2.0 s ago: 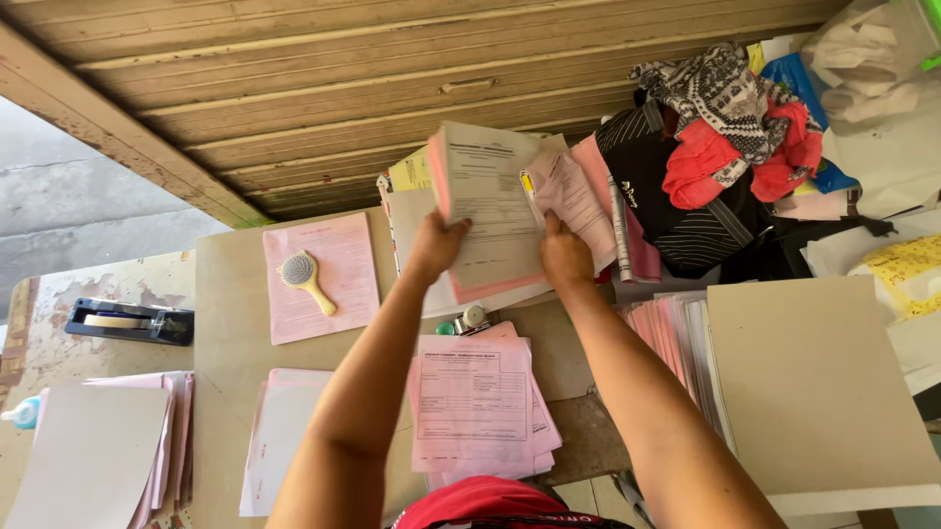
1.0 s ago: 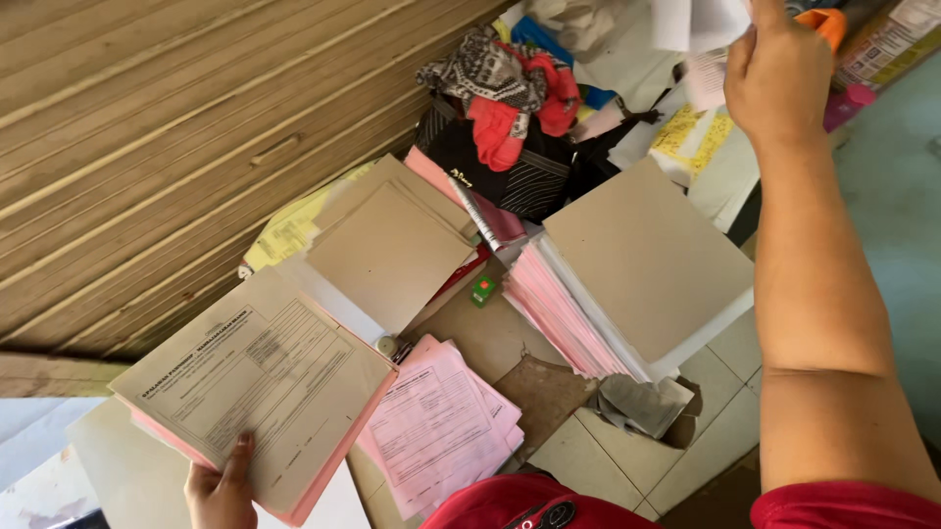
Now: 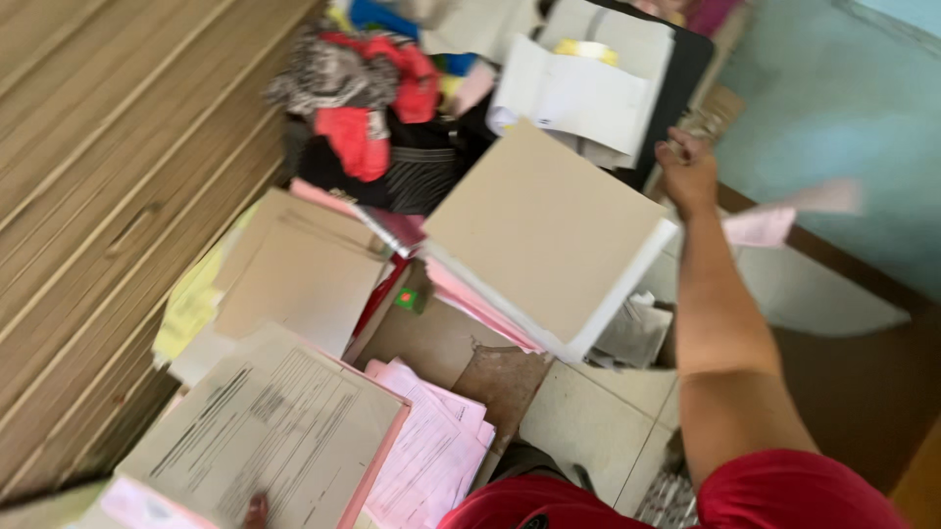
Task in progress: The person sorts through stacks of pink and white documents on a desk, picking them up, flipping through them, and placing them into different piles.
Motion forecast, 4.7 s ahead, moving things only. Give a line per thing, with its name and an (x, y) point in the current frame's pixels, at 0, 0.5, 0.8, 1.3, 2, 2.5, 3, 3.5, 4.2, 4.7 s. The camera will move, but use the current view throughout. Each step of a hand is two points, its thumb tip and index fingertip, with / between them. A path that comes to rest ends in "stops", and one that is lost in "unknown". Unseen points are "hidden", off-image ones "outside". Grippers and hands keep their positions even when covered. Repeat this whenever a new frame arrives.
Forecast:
thick stack of white and pink forms: (270, 443) (281, 427) (321, 424) outside outside outside outside outside (353, 503) (399, 427)
right hand: (661, 151)/(671, 139) (634, 385)/(638, 388) (573, 428)/(580, 429) (348, 470)/(338, 473) outside outside outside outside/(312, 518) (360, 467)/(360, 446) (411, 441)/(402, 413)

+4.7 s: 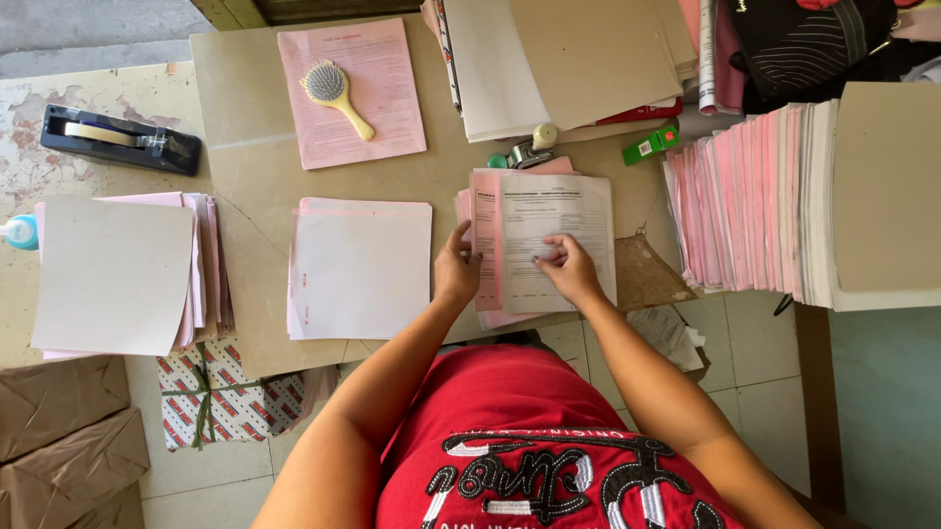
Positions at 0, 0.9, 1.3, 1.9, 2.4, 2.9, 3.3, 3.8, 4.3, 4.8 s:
left hand: (478, 257)/(468, 223) (549, 300)/(552, 276) (520, 277)/(488, 249) (514, 263)/(486, 252) (496, 253)/(487, 250) (512, 261)/(488, 250) (529, 267)/(508, 239) (528, 272)/(525, 250) (518, 269)/(508, 247) (533, 272)/(540, 263)
right hand: (539, 261)/(552, 236) (551, 246)/(556, 246) (579, 244)/(576, 233) (591, 235)/(574, 234) (584, 242)/(570, 241) (586, 243)/(572, 243) (587, 244)/(572, 242) (569, 248)/(570, 242) (583, 249)/(573, 242) (580, 251)/(570, 244)

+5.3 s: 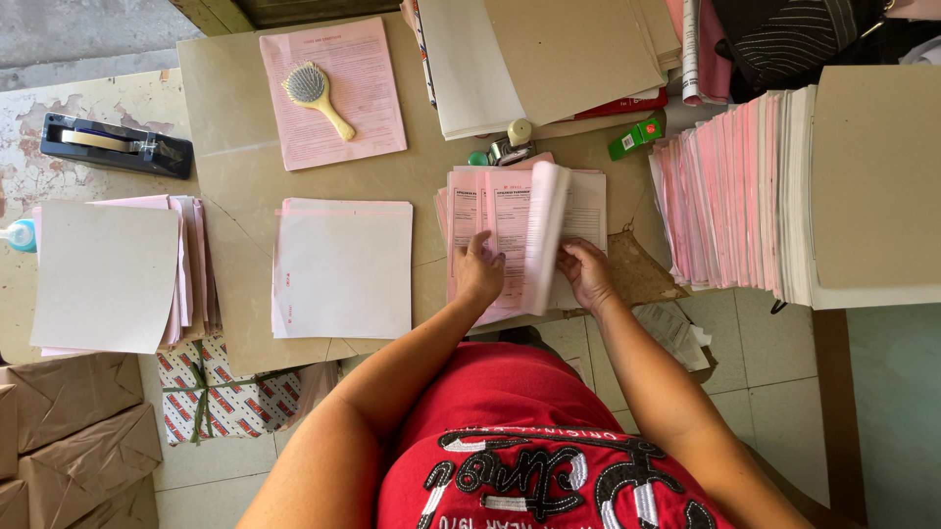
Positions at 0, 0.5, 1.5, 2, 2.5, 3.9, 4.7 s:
thick stack of white and pink forms: (532, 238) (538, 239) (552, 239) (552, 239) (552, 239) (514, 234) (520, 243)
left hand: (501, 255)/(492, 239) (509, 261)/(497, 252) (490, 382)/(479, 371) unknown
right hand: (563, 243)/(560, 238) (580, 251)/(589, 232) (620, 238)/(626, 219) (600, 214)/(605, 195) (619, 241)/(626, 222) (573, 234)/(595, 211) (586, 247)/(585, 236)

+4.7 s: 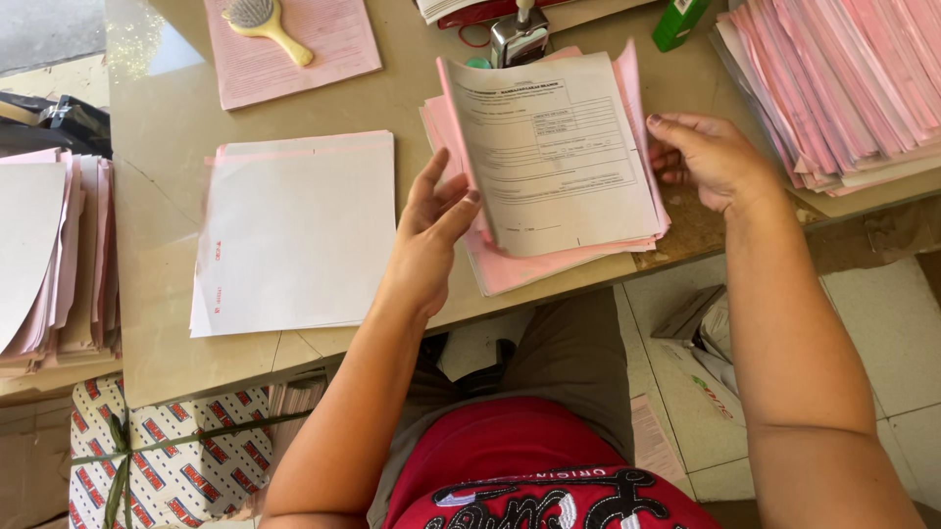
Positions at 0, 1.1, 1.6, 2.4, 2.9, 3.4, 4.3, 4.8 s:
thick stack of white and pink forms: (547, 154) (559, 149) (554, 150) (565, 145) (557, 134) (606, 110) (605, 98) (655, 70)
left hand: (475, 201)/(448, 153) (455, 221)/(443, 153) (457, 223)/(441, 161) (527, 155)/(502, 132) (510, 148)/(486, 114) (514, 132)/(470, 77) (496, 145)/(467, 106) (557, 80)/(566, 42)
right hand: (651, 128)/(644, 124) (592, 171)/(601, 133) (589, 171)/(594, 134) (584, 173)/(573, 151) (621, 126)/(669, 72) (671, 117)/(700, 39) (651, 152)/(663, 106) unknown

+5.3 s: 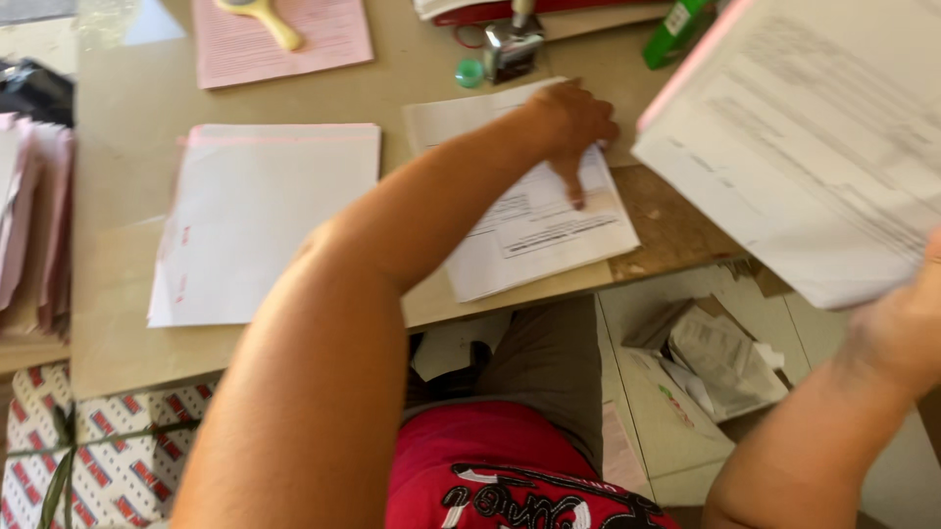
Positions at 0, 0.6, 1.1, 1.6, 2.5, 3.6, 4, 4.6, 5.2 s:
thick stack of white and pink forms: (809, 140) (847, 129) (796, 114) (764, 105) (655, 147) stops
thin stack of white printed forms: (522, 191) (468, 235) (519, 127) (502, 170) (497, 173) (487, 172) stops
blank-backed white and pink sheets with red numbers: (268, 223) (268, 223) (368, 314) (355, 298) (355, 298) (297, 350) (286, 258) (277, 223) (266, 249)
left hand: (581, 212)/(611, 150) (508, 201)/(524, 162) (466, 109)/(452, 99) (463, 151)/(443, 157) (450, 150)/(377, 106) (151, 379)/(141, 357) (179, 302)/(136, 260) (196, 244)/(140, 211) (200, 266)/(122, 222)
right hand: outside (915, 202)/outside unknown

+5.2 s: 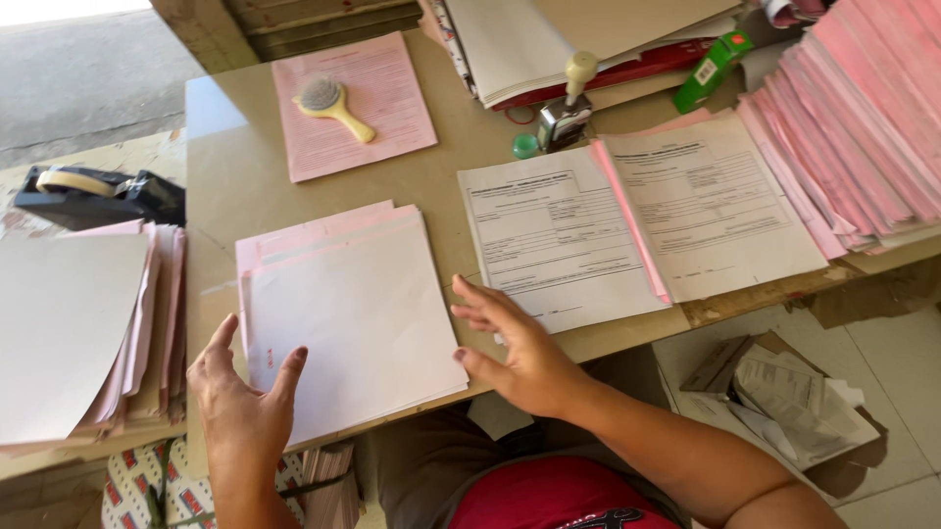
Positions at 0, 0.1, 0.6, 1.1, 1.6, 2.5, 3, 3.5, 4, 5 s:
thick stack of white and pink forms: (709, 206) (709, 206) (709, 206) (704, 206) (706, 210) (710, 210) (716, 210) (711, 212) (713, 213) (780, 210)
single white printed form: hidden hidden (714, 205) (714, 205) (716, 209) (714, 211) (713, 209) (709, 207) (716, 200) (657, 231)
left hand: (305, 353)/(237, 318) (343, 330)/(292, 286) (622, 293)/(617, 250) (623, 293)/(631, 268) (624, 292)/(650, 279) (637, 281)/(651, 265) (655, 274)/(642, 254) (649, 277)/(641, 255) (652, 274)/(643, 256) (617, 237)/(570, 193)
right hand: (463, 354)/(461, 278) (516, 330)/(513, 270) (696, 307)/(701, 277) (684, 304)/(684, 275) (671, 304)/(682, 272) (724, 279)/(703, 277) (750, 272)/(726, 264) (765, 272)/(752, 259) (780, 275)/(762, 260) (634, 320)/(609, 311)

